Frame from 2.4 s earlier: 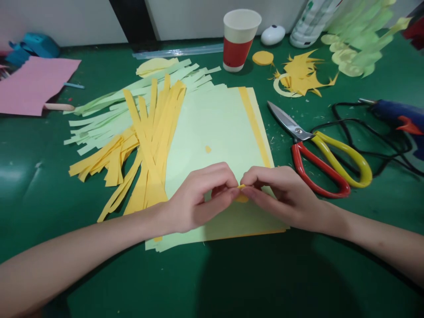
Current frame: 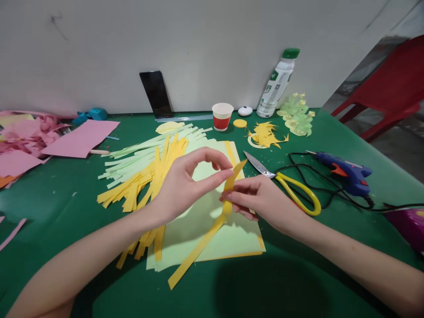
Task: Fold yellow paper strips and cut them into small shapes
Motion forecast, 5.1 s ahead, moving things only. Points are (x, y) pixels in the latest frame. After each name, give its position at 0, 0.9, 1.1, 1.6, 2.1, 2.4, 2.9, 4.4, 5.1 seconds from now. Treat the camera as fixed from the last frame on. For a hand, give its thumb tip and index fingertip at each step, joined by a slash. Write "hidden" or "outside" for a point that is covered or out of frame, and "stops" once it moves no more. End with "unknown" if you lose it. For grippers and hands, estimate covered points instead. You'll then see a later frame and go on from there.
long yellow paper strip: (213, 230) (225, 211) (235, 193) (231, 180) (215, 193) (212, 195) (220, 193) (227, 204) (237, 190)
left hand: (230, 172)/(231, 170) (237, 189)/(245, 192) (240, 189)/(251, 196) (229, 184)/(229, 187) (241, 189)/(217, 200) (236, 182)/(224, 197) (226, 189)/(224, 207) (232, 178)/(230, 182) (228, 171)/(222, 176)
right hand: (222, 194)/(232, 209) (239, 182)/(248, 180) (237, 182)/(248, 175) (232, 185)/(237, 192) (228, 201)/(234, 206) (234, 187)/(234, 197) (220, 198)/(232, 192) (230, 183)/(235, 193) (234, 176)/(237, 183)

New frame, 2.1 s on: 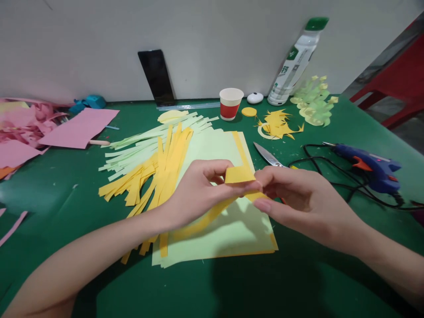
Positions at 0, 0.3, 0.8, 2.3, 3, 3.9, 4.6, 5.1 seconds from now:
long yellow paper strip: (232, 190) (228, 192) (237, 190) (246, 203) (262, 187) (253, 178) (255, 179) (262, 196)
left hand: (262, 185)/(232, 198) (257, 177)/(241, 194) (242, 184)/(239, 205) (249, 171)/(245, 176) (246, 163)/(238, 170) (254, 181)/(253, 169) (247, 168)/(248, 164) (255, 178)/(257, 177)
right hand: (247, 199)/(254, 206) (254, 183)/(254, 195) (236, 196)/(250, 188) (246, 178)/(252, 188) (252, 169)/(255, 178) (252, 177)/(255, 187) (264, 187)/(266, 193) (256, 186)/(258, 197)

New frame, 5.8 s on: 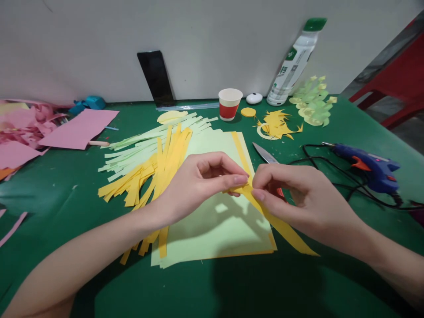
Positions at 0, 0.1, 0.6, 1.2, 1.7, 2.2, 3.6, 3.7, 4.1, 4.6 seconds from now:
long yellow paper strip: (260, 205) (262, 212) (265, 228) (263, 230) (261, 225) (260, 225) (263, 228) (278, 232) (261, 201) (261, 202)
left hand: (253, 181)/(247, 185) (253, 183)/(253, 179) (260, 189)/(259, 160) (260, 191)/(249, 217) (260, 196)/(236, 212) (255, 188)/(245, 220) (256, 188)/(255, 195) (254, 183)/(254, 191) (257, 193)/(252, 198) (258, 195)/(253, 206)
right hand: (254, 193)/(263, 207) (253, 197)/(264, 211) (254, 193)/(267, 212) (255, 184)/(263, 206) (260, 180)/(268, 199) (260, 186)/(268, 211) (248, 196)/(263, 215) (251, 194)/(264, 212) (258, 195)/(271, 214) (262, 197)/(279, 216)

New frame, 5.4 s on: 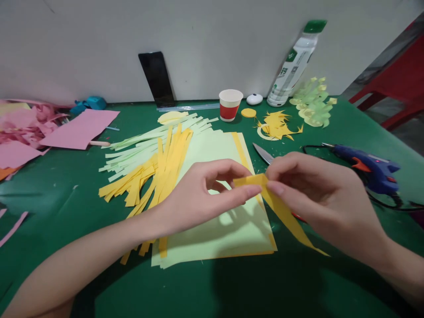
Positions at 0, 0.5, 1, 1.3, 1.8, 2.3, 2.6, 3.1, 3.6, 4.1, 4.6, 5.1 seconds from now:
long yellow paper strip: (277, 205) (282, 229) (278, 230) (276, 228) (265, 225) (264, 225) (259, 228) (258, 239) (250, 226) (253, 223) (258, 225) (251, 224)
left hand: (262, 189)/(255, 197) (257, 195)/(253, 222) (254, 189)/(250, 217) (254, 189)/(251, 215) (265, 200)/(248, 214) (265, 202)/(251, 223) (260, 202)/(250, 225) (266, 222)/(245, 242) (257, 204)/(239, 223) (261, 206)/(254, 212) (252, 194)/(244, 219) (255, 202)/(254, 222)
right hand: (265, 184)/(271, 196) (253, 190)/(259, 212) (255, 186)/(259, 209) (256, 186)/(274, 211) (257, 180)/(275, 208) (264, 186)/(269, 217) (252, 189)/(263, 219) (259, 206)/(289, 227) (259, 199)/(275, 223) (252, 198)/(270, 221) (257, 201)/(273, 224) (260, 184)/(271, 223)

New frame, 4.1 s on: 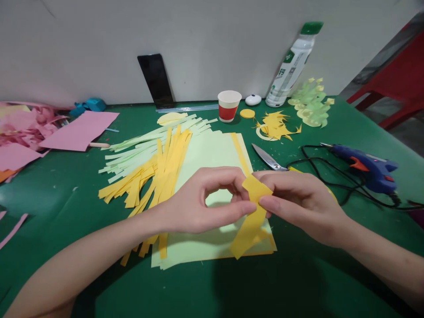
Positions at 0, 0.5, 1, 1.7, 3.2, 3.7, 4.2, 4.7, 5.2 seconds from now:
long yellow paper strip: (252, 223) (256, 225) (249, 224) (246, 221) (248, 222) (242, 213) (244, 208) (214, 186) (181, 130)
left hand: (259, 206)/(252, 212) (250, 194)/(242, 219) (254, 202)/(252, 222) (248, 192)/(238, 212) (252, 191)/(234, 218) (254, 188)/(236, 206) (246, 193)/(241, 201) (248, 172)/(235, 179) (251, 173)/(237, 181)
right hand: (250, 198)/(268, 221) (255, 201)/(271, 223) (258, 184)/(269, 223) (254, 189)/(268, 216) (249, 188)/(263, 209) (248, 186)/(263, 205) (253, 182)/(262, 198) (250, 176)/(249, 196) (239, 189)/(248, 206)

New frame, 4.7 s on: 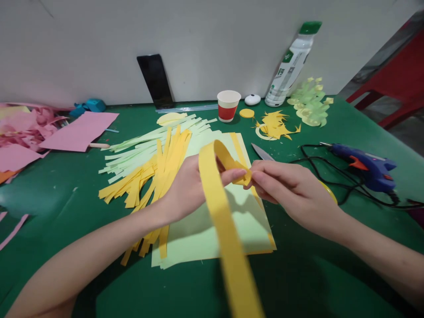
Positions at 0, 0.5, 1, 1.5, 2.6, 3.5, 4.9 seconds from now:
long yellow paper strip: (213, 185) (180, 130) (196, 115) (228, 157) (252, 143) (209, 192) (319, 173)
left hand: (247, 172)/(234, 179) (250, 173)/(236, 181) (249, 179)/(244, 183) (250, 175)/(237, 184) (244, 174)/(241, 179) (254, 195)/(258, 189) (249, 179)/(255, 185)
right hand: (249, 176)/(249, 195) (239, 189)/(247, 205) (243, 187)/(248, 209) (241, 187)/(259, 214) (248, 180)/(243, 186) (264, 182)/(262, 195) (260, 166)/(275, 197)

